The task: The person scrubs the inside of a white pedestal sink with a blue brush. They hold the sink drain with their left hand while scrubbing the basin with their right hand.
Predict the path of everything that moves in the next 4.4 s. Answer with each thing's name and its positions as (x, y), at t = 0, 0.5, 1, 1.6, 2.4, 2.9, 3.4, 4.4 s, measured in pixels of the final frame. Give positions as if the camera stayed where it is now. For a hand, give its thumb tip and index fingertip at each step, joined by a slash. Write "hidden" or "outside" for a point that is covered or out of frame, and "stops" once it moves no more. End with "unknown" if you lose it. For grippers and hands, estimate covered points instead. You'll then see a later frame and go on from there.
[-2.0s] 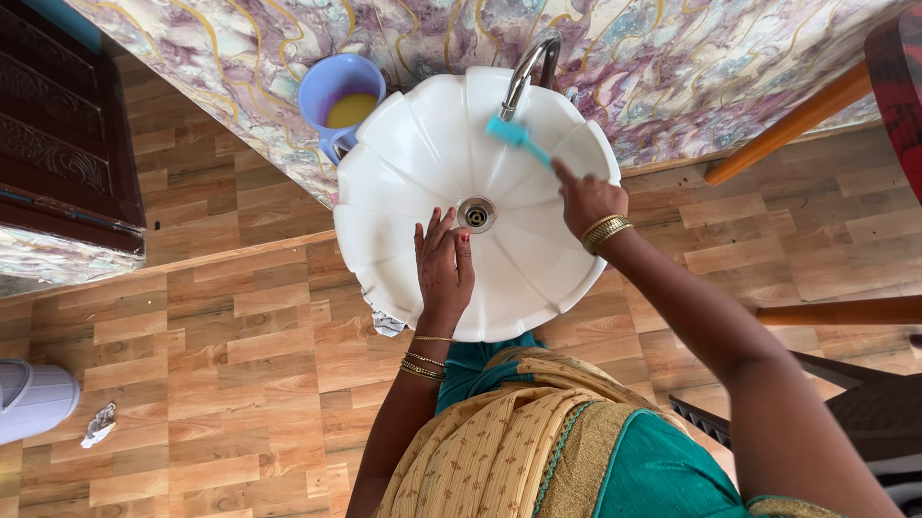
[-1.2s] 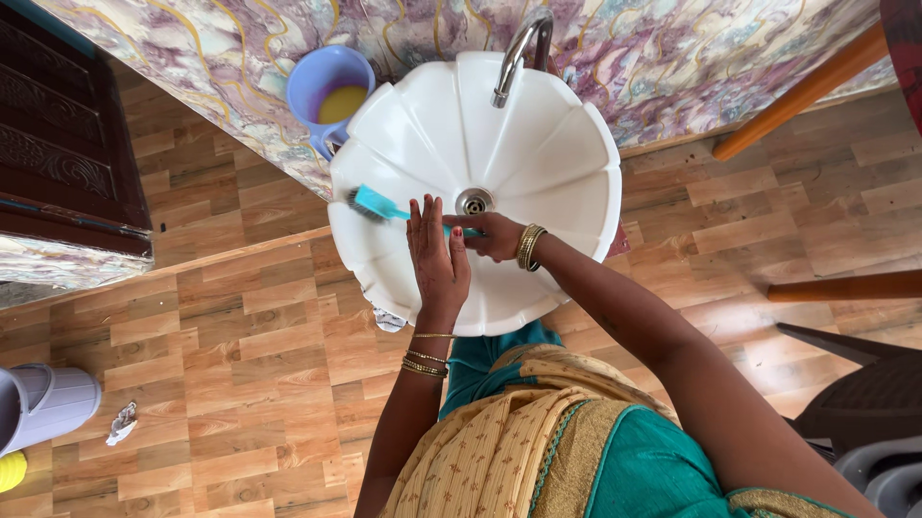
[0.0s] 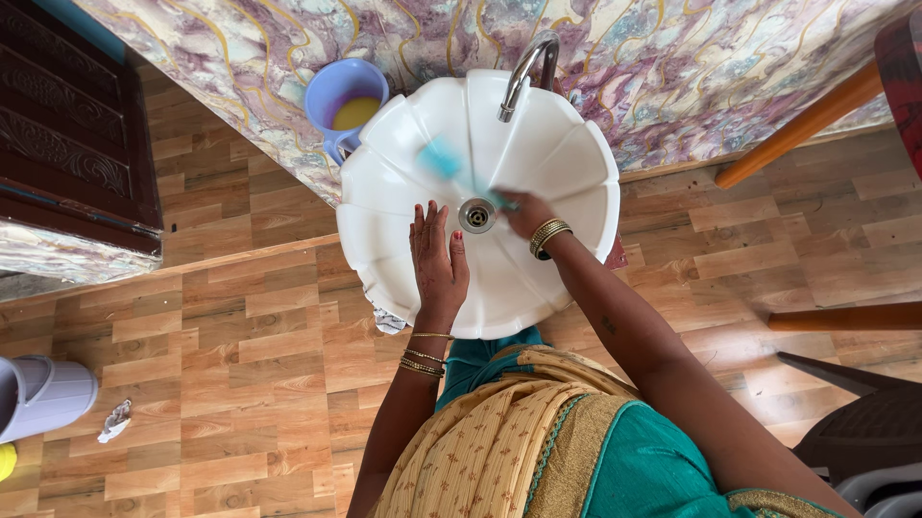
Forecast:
turquoise scrub brush: (461, 176) (464, 183) (460, 221) (515, 206) (546, 254) (532, 171) (525, 170) (537, 130)
left hand: (458, 233)/(444, 207) (459, 232)/(448, 209) (460, 233)/(452, 212) (460, 230)/(454, 212) (458, 230)/(455, 215) (459, 230)/(456, 216) (462, 230)/(460, 219) (465, 232)/(464, 221)
right hand: (501, 208)/(497, 187) (503, 212)/(488, 185) (515, 225)/(505, 222) (567, 211)/(549, 211) (593, 261)/(575, 248) (572, 193)/(556, 177) (560, 183)/(550, 172) (571, 158)/(562, 146)

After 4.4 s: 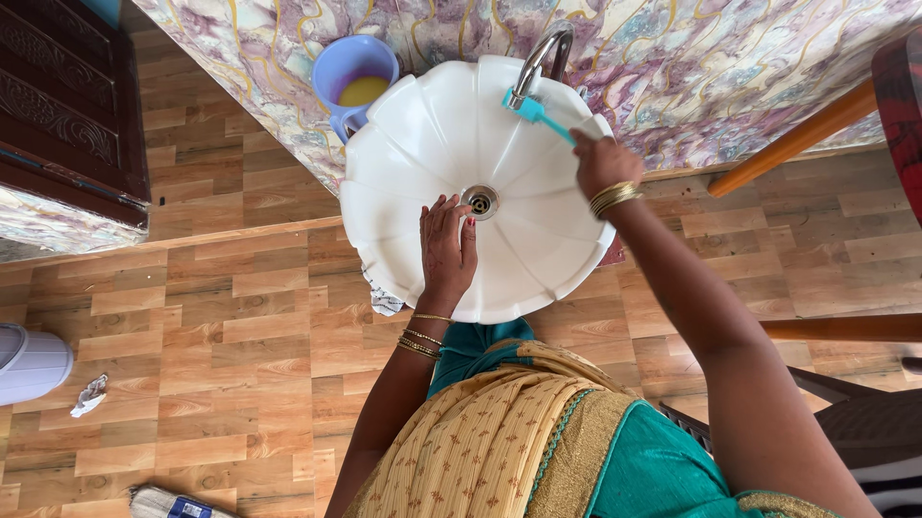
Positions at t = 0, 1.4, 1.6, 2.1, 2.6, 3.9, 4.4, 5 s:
turquoise scrub brush: (547, 122) (451, 178) (403, 226) (407, 226) (401, 237) (422, 239) (475, 257) (583, 212)
left hand: (471, 220)/(469, 209) (444, 219)/(418, 189) (454, 218)/(430, 186) (473, 224)/(458, 186) (481, 227)/(469, 194) (471, 221)/(466, 199) (437, 217)/(449, 200) (436, 214)/(437, 188)
right hand: (579, 152)/(572, 140) (491, 199)/(481, 189) (472, 225)/(461, 217) (474, 240)/(463, 232) (469, 240)/(454, 220) (486, 255)/(483, 253) (529, 265)/(527, 259) (607, 234)/(625, 232)

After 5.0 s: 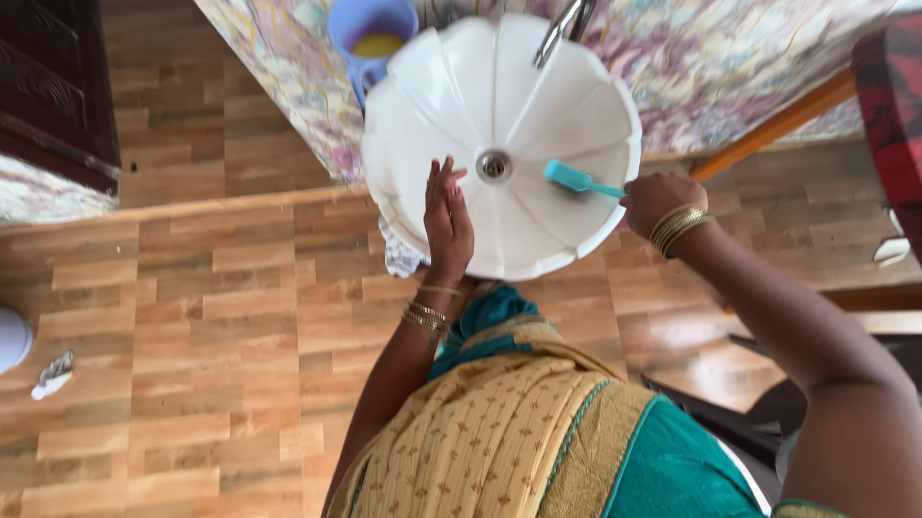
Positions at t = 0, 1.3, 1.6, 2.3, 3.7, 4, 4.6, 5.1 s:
turquoise scrub brush: (595, 187) (439, 171) (506, 126) (429, 181) (469, 165) (527, 131) (505, 143) (489, 151)
left hand: (455, 188)/(455, 162) (474, 183)/(470, 170) (475, 183)/(470, 170) (473, 182)/(475, 178) (472, 184)/(474, 183) (482, 190)/(466, 170) (479, 188)/(471, 173) (477, 187)/(471, 176)
right hand: (620, 209)/(636, 207) (501, 200)/(483, 179) (526, 173)/(518, 146) (487, 215)/(474, 191) (499, 211)/(492, 175) (529, 187)/(533, 155) (515, 188)/(515, 162) (508, 190)/(504, 166)

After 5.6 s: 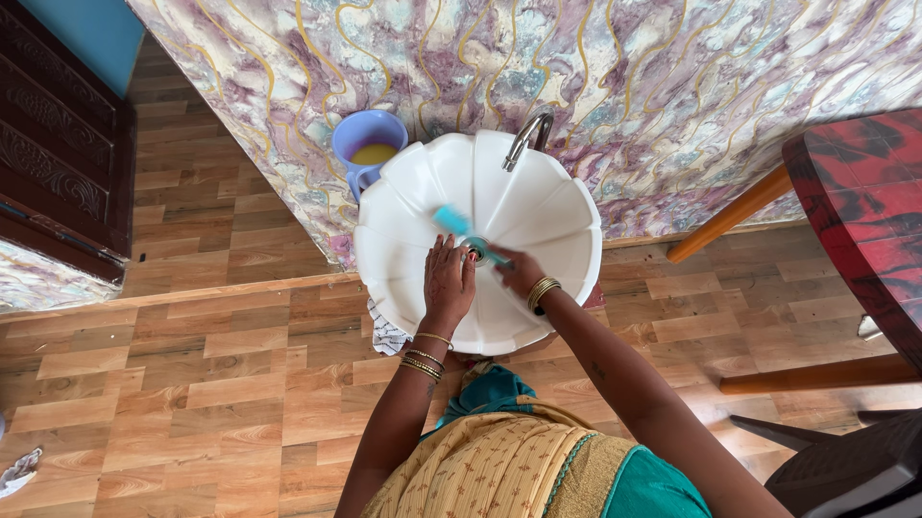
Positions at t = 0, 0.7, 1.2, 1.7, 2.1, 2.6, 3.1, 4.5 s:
turquoise scrub brush: (471, 236) (464, 242) (468, 240) (482, 231) (438, 249) stops

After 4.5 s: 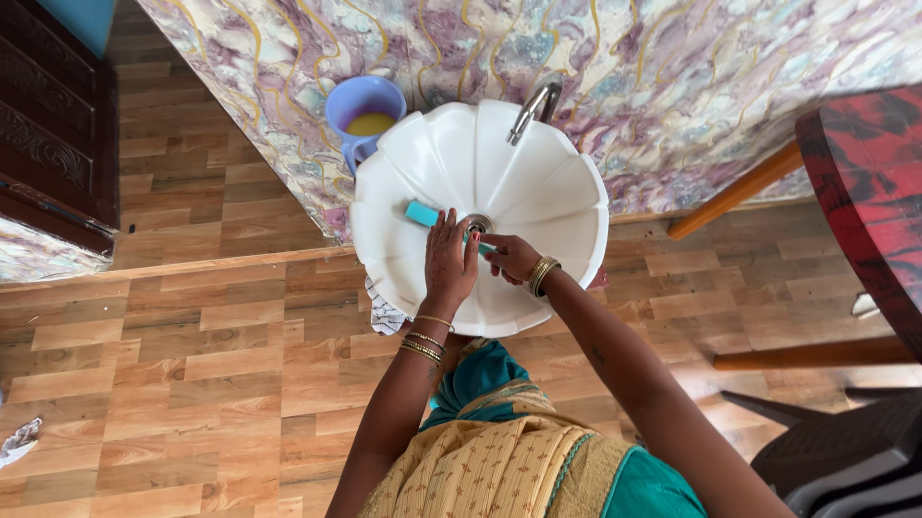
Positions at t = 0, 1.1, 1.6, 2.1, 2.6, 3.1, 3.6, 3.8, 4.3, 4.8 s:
turquoise scrub brush: (438, 222) (494, 197) (510, 189) (513, 186) (516, 185) (515, 185) (506, 189) (451, 224) (464, 219) (487, 200)
left hand: (475, 235)/(467, 220) (474, 239)/(471, 239) (474, 241)/(472, 240) (475, 240)/(472, 239) (475, 240)/(472, 239) (475, 239)/(471, 238) (477, 238)/(472, 238) (476, 239)/(473, 238) (480, 240)/(477, 241) (484, 236)/(482, 239)
right hand: (493, 255)/(480, 237) (514, 238)/(508, 214) (523, 232)/(520, 206) (523, 232)/(521, 205) (524, 234)/(522, 205) (528, 239)/(522, 208) (522, 239)/(514, 210) (502, 254)/(490, 232) (507, 251)/(493, 228) (520, 243)/(512, 211)

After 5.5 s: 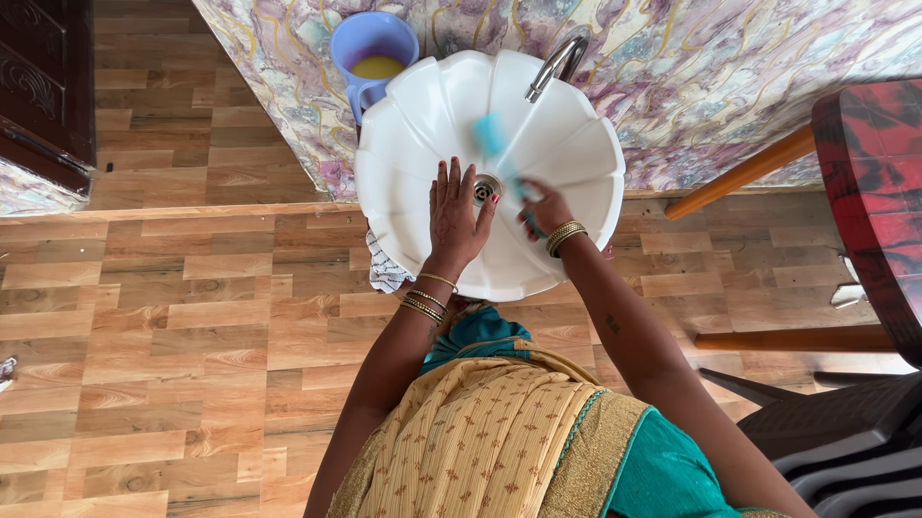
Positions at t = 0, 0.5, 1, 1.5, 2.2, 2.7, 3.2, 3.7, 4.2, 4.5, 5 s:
turquoise scrub brush: (503, 160) (483, 166) (477, 169) (458, 175) (508, 148) (513, 145) (522, 136) (516, 144) (489, 160) (508, 148) (523, 139)
left hand: (494, 197)/(470, 165) (499, 201)/(482, 184) (502, 201)/(484, 188) (502, 202)/(486, 191) stops
right hand: (526, 199)/(519, 178) (519, 204)/(508, 183) (516, 208)/(504, 188) (511, 213)/(498, 194) (526, 194)/(522, 173) (529, 193)/(524, 172) (532, 187)/(531, 168) (529, 193)/(528, 173) (520, 201)/(515, 180) (524, 194)/(520, 175) (533, 191)/(529, 167)

